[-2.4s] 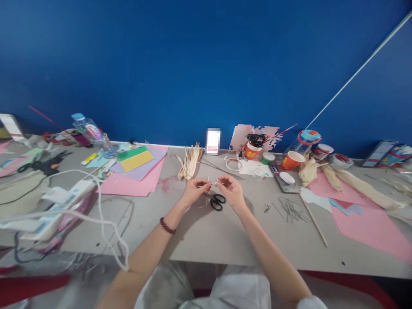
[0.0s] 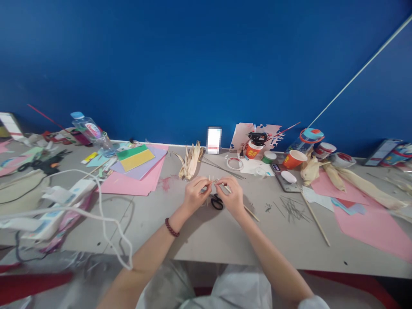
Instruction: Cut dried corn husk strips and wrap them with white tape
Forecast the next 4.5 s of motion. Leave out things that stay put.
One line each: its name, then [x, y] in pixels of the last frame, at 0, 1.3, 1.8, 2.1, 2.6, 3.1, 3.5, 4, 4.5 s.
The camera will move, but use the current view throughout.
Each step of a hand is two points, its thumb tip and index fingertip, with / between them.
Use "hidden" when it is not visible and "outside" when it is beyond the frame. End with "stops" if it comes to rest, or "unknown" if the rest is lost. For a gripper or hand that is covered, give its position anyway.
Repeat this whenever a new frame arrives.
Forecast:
small corn husk piece: [212, 182] [215, 181] [213, 181] [212, 180] [213, 179] [211, 177] [212, 178] [205, 173] [189, 170]
white tape roll: [234, 163] [234, 163] [234, 163] [234, 163] [234, 163] [233, 162] [222, 171] [209, 187] [202, 181]
left hand: [210, 186]/[212, 186] [212, 184]/[214, 183] [211, 185]/[213, 186] [210, 185]/[213, 186] [213, 182]/[212, 183] [210, 180]/[210, 182] [210, 181]/[211, 182] [204, 176]/[203, 177] [191, 170]/[191, 171]
right hand: [219, 185]/[217, 186] [221, 185]/[218, 185] [219, 186]/[215, 185] [218, 187]/[215, 183] [241, 171]/[239, 168] [235, 170]/[232, 168] [231, 172]/[228, 172] [218, 186]/[215, 188] [221, 203]/[221, 202]

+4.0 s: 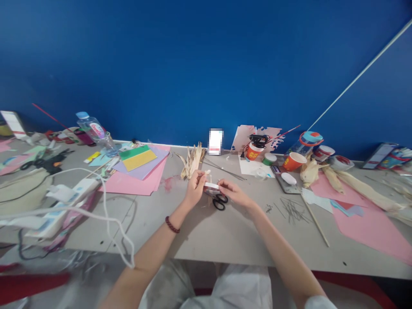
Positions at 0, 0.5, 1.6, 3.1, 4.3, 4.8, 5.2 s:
small corn husk piece: [207, 173] [191, 170] [191, 172] [200, 174] [193, 173] stops
white tape roll: [212, 187] [204, 181] [202, 178] [205, 185] [200, 178] stops
black-handled scissors: [218, 200] [216, 198] [215, 194] [219, 190] [213, 193] stops
left hand: [206, 176]/[205, 177] [193, 170]/[193, 171] [191, 174]/[191, 173] [200, 178]/[202, 177] [195, 175]/[196, 174] stops
right hand: [220, 187]/[217, 189] [222, 203]/[222, 203] [213, 201]/[219, 197] [212, 195]/[218, 189] [209, 198]/[216, 201] stops

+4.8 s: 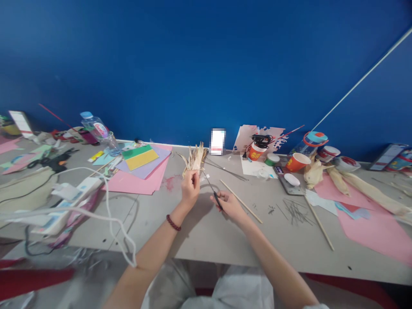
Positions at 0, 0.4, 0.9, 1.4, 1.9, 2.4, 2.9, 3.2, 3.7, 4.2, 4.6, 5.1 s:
small corn husk piece: [194, 173] [195, 173] [195, 173] [194, 173] [184, 167] [186, 167] [186, 167] [187, 167] [188, 168] [196, 171] [207, 175] [212, 178]
white tape roll: [202, 179] [202, 179] [202, 179] [203, 180] [195, 174] [197, 174] [197, 174] [198, 175] [199, 175] [205, 181] [202, 176] [204, 178]
black-handled scissors: [215, 195] [215, 195] [216, 195] [217, 194] [222, 191] [220, 198] [219, 204] stops
left hand: [197, 176]/[198, 174] [197, 176]/[198, 175] [197, 176]/[198, 174] [196, 175]/[198, 174] [186, 168]/[186, 169] [187, 168]/[187, 168] [188, 168]/[188, 169] [188, 168]/[188, 169] [189, 169]/[189, 170] [199, 173]/[199, 174] [207, 177]/[209, 180] [212, 179]/[212, 182]
right hand: [210, 197]/[217, 202] [210, 197]/[218, 202] [210, 197]/[218, 202] [213, 193]/[218, 200] [224, 196]/[227, 196] [225, 203]/[228, 203] [223, 197]/[222, 198] [210, 195]/[207, 195] [211, 195]/[208, 197] [216, 190]/[213, 189] [221, 183]/[219, 184] [217, 186]/[215, 184]

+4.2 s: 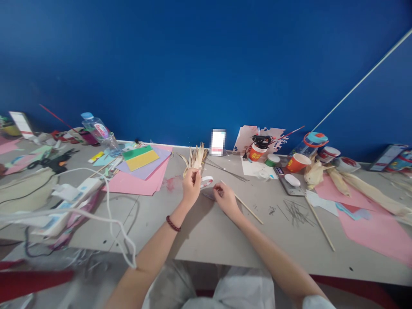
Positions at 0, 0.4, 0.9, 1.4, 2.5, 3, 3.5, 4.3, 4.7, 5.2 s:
small corn husk piece: [196, 172] [207, 176] [213, 179] [215, 179] [216, 180] [213, 180] [216, 180] stops
left hand: [199, 174]/[200, 174] [207, 178]/[209, 181] [213, 180]/[213, 182] [215, 181]/[215, 183] [214, 183]/[214, 186] [213, 181]/[212, 185] [216, 182]/[216, 183] stops
right hand: [216, 190]/[213, 190] [221, 184]/[220, 184] [218, 186]/[216, 185] [219, 184]/[224, 180] [222, 189]/[219, 186] [221, 189]/[219, 185] [229, 184]/[223, 184] [225, 184]/[221, 182] stops

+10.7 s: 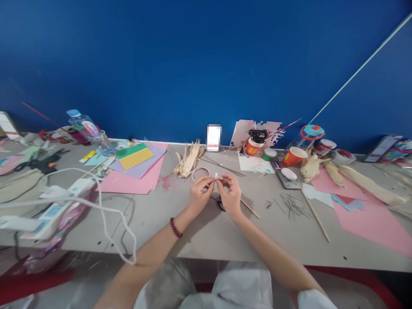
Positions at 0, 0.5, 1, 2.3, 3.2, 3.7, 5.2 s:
right hand: [219, 182]/[222, 176] [218, 182]/[222, 177] [218, 182]/[222, 177] [217, 180]/[216, 181] stops

